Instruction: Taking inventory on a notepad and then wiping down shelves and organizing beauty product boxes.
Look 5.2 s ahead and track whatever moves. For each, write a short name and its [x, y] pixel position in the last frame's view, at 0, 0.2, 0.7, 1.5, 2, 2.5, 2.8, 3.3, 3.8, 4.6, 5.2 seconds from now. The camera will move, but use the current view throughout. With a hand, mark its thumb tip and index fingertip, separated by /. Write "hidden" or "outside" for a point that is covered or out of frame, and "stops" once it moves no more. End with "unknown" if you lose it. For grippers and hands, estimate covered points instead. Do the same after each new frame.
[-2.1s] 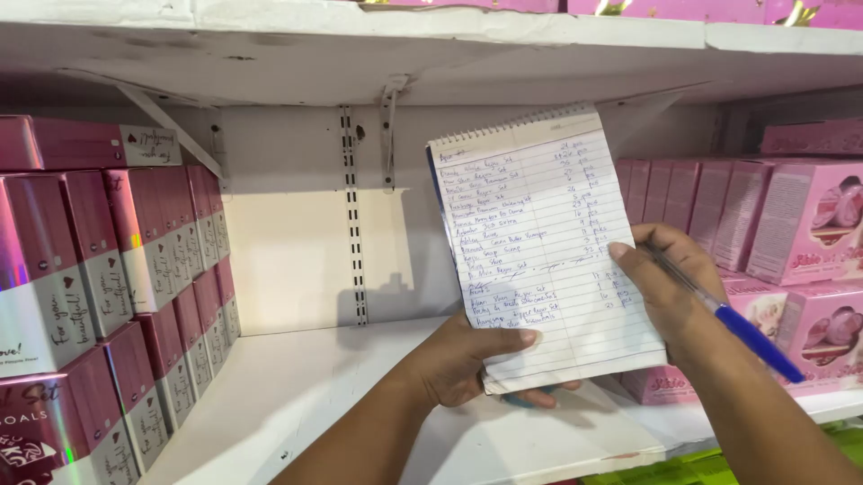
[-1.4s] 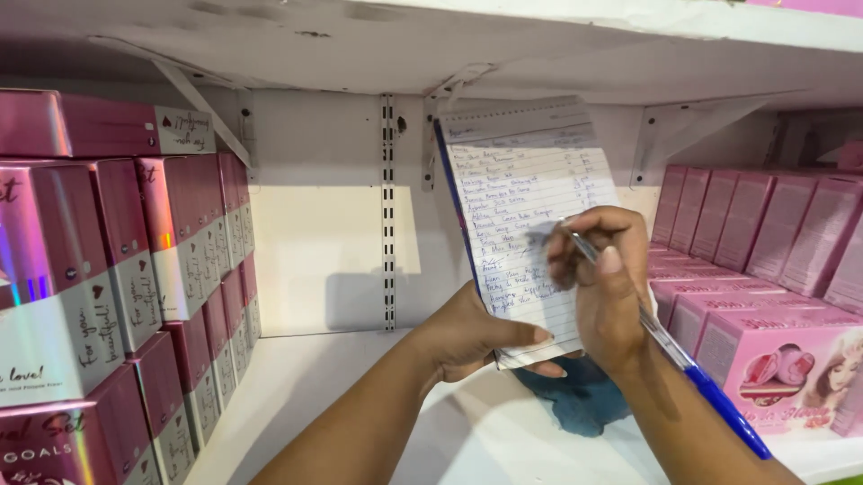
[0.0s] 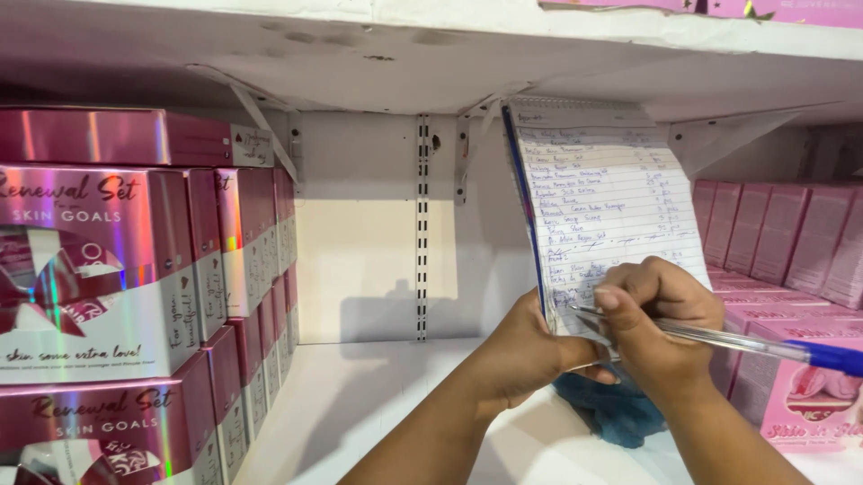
spiral notepad: [607, 222] [608, 229] [616, 236] [602, 223] [599, 225] [597, 228] [595, 236] [597, 233] [604, 228] [599, 234] [592, 234]
ballpoint pen with blue cap: [735, 341] [727, 338] [733, 333] [722, 329] [718, 330] [717, 321] [718, 328] [720, 328] [728, 329] [742, 314] [737, 317]
left hand: [610, 345]/[616, 301] [604, 342]/[617, 301] [614, 358]/[630, 313] [615, 359]/[634, 319] [609, 360]/[625, 314] [607, 358]/[625, 310] [602, 359]/[620, 310] [606, 360]/[622, 309] [607, 357]/[624, 306] [603, 356]/[627, 306] [596, 354]/[620, 304]
right hand: [606, 293]/[625, 315] [614, 280]/[633, 314] [630, 289]/[650, 318] [588, 292]/[617, 325] [585, 293]/[615, 325] [592, 287]/[623, 318] [586, 293]/[617, 325] [591, 291]/[620, 323] [593, 292]/[620, 320] [620, 278]/[646, 310] [611, 279]/[636, 311]

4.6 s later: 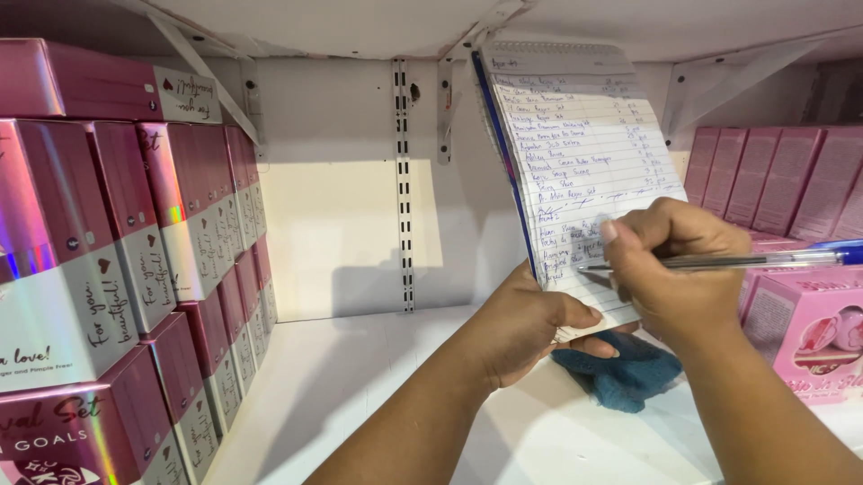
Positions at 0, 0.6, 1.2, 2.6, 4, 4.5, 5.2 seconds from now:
spiral notepad: [584, 186] [577, 186] [572, 189] [814, 203] outside outside outside
ballpoint pen with blue cap: [735, 261] [730, 265] [728, 262] hidden outside outside [811, 153]
left hand: [591, 314]/[614, 261] [583, 312]/[606, 260] [582, 318]/[603, 262] [672, 361]/[697, 309] [556, 133]/[561, 91] [558, 183]/[558, 98] [549, 176]/[564, 114]
right hand: [607, 231]/[634, 263] [597, 233]/[624, 265] [597, 236]/[633, 269] outside/[846, 204] [780, 52]/[762, 13] [769, 25]/outside [605, 95]/[637, 160]

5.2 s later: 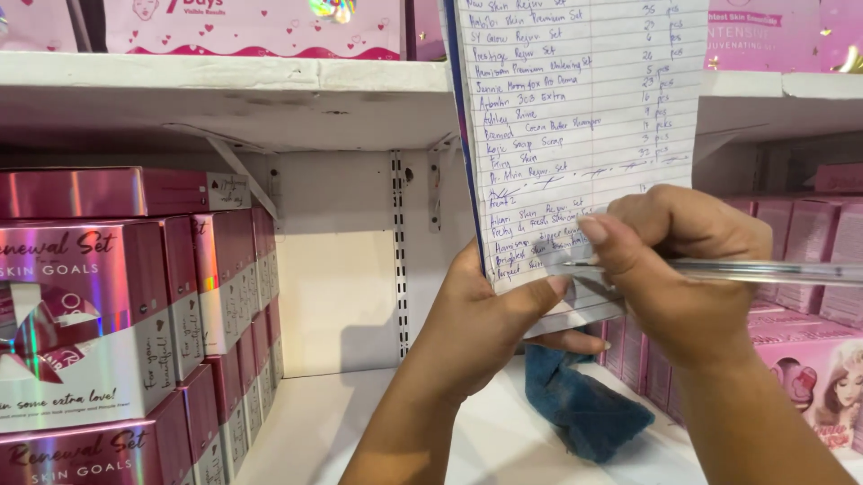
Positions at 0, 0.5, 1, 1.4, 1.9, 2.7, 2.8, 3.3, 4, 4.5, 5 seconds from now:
spiral notepad: [580, 135] [579, 137] [576, 140] [579, 142] [576, 142] [574, 131] [570, 129] [565, 123] [555, 119] [554, 116] [547, 116]
ballpoint pen with blue cap: [742, 271] [735, 274] [738, 272] [738, 268] [740, 270] [753, 257] [749, 254] [746, 241] [745, 232] [756, 232] [746, 223]
left hand: [560, 275]/[569, 227] [561, 272]/[576, 236] [559, 277]/[578, 239] [559, 280]/[576, 240] [556, 284]/[574, 242] [556, 274]/[575, 236] [553, 272]/[572, 232] [554, 265]/[574, 223] [545, 262]/[562, 221] [539, 264]/[561, 217] [536, 262]/[556, 213]
right hand: [597, 222]/[625, 267] [588, 219]/[612, 267] [588, 221]/[614, 264] [592, 219]/[616, 262] [596, 219]/[627, 264] [610, 204]/[633, 244] [611, 203]/[636, 246] [613, 192]/[640, 247] [614, 187]/[640, 239] [617, 187]/[639, 230] [615, 179]/[636, 225]

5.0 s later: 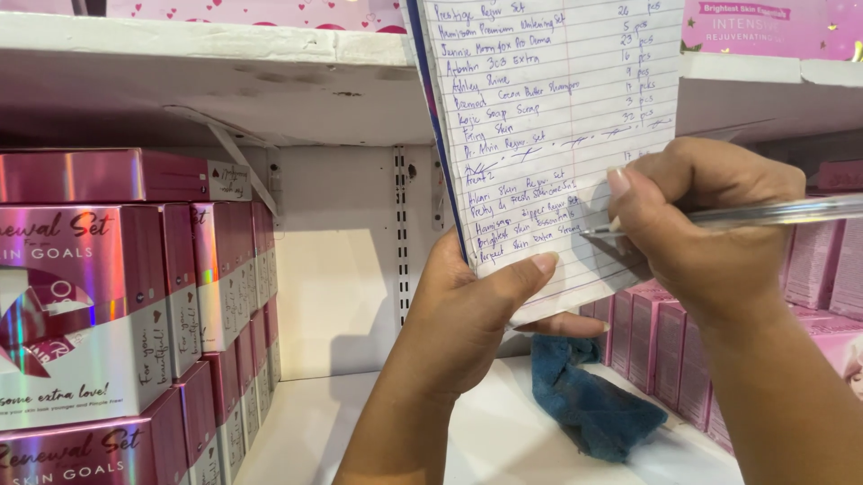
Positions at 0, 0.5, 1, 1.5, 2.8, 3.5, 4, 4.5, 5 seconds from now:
spiral notepad: [556, 110] [555, 111] [558, 108] [540, 110] [562, 133] [527, 117] stops
ballpoint pen with blue cap: [748, 216] [751, 215] [764, 211] outside [798, 396] [809, 231] [809, 232] [807, 226] [809, 243]
left hand: [544, 254]/[562, 208] [544, 258]/[561, 214] [546, 258]/[563, 214] [523, 252]/[531, 204] [531, 263]/[539, 242] [520, 246]/[537, 227] stops
right hand: [621, 174]/[640, 219] [626, 169]/[639, 211] [640, 166]/[660, 218] [786, 139]/[777, 142] [705, 250]/[682, 216] [687, 157]/[705, 226] [685, 162]/[704, 224] [688, 158]/[713, 220] [722, 158]/[726, 232]

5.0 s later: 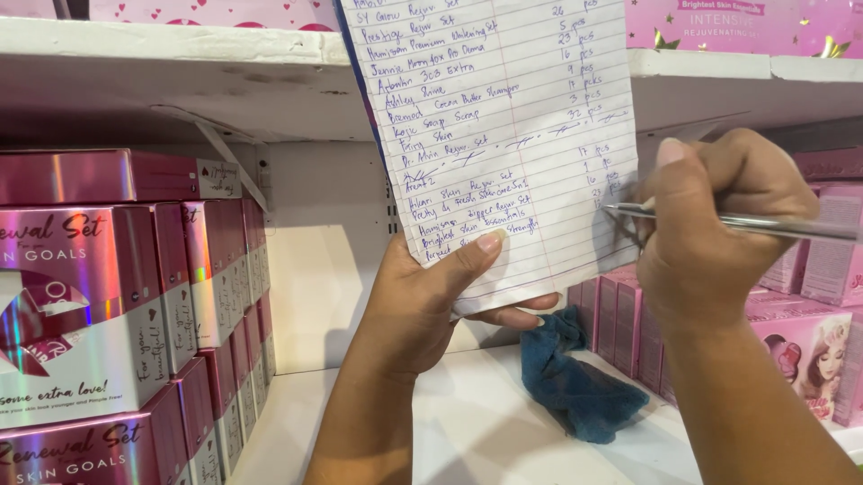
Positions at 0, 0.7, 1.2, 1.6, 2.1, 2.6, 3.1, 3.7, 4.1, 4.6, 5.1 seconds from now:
spiral notepad: [502, 115] [505, 114] [500, 112] [503, 115] [508, 150] [474, 325] [412, 431] [382, 434] [341, 439] [326, 447] [326, 447]
ballpoint pen with blue cap: [755, 225] [759, 226] [758, 229] [760, 231] [812, 250] [676, 304] [462, 319] [368, 396] [339, 417] stops
blue cleaning cloth: [576, 385] [576, 385] [576, 385] [576, 385] [576, 385] [576, 385] [576, 385] [576, 385] [576, 385] [592, 403] [584, 384]
left hand: [494, 235]/[516, 212] [497, 238]/[523, 211] [495, 239]/[521, 214] [498, 239]/[524, 215] [486, 268]/[499, 241] [433, 413]/[439, 379] [351, 443]/[309, 368] outside/[432, 457] outside/[364, 473] [492, 456]/[473, 383] [506, 393]/[512, 316]
right hand: [679, 148]/[684, 217] [694, 148]/[688, 217] [692, 148]/[693, 210] [697, 150]/[694, 220] [719, 200]/[732, 262] [616, 343]/[575, 313] [482, 377]/[488, 340] [408, 413]/[398, 370] [406, 453]/[389, 397] [535, 401]/[546, 343] [546, 361]/[548, 334]

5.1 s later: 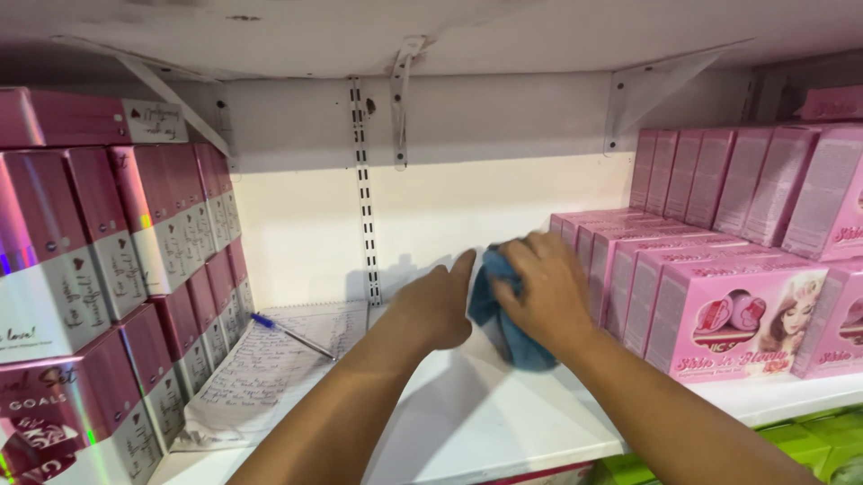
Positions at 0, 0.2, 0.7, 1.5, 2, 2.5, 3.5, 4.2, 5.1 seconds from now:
blue cleaning cloth: [510, 310] [528, 329] [529, 334] [620, 413] [807, 323] [744, 321] [708, 336] [564, 334] [450, 294]
bunch of light pink facial set boxes: [715, 310] [715, 310] [715, 310] [715, 310] [715, 310] [715, 310] [649, 321] [498, 317] [395, 290]
left hand: [451, 321]/[465, 249] [462, 307]/[465, 238] [460, 307]/[481, 259] [575, 326]/[574, 258] [703, 341]/[665, 255] [660, 348]/[645, 261] [630, 357]/[550, 241] [465, 359]/[425, 238] [376, 319]/[358, 254]
right hand: [491, 292]/[494, 266] [490, 308]/[497, 295] [487, 339]/[494, 307] [642, 450]/[599, 392] [807, 331]/outside [721, 336]/[763, 279] [707, 302]/[712, 266] [556, 317]/[551, 268] [450, 289]/[447, 237]

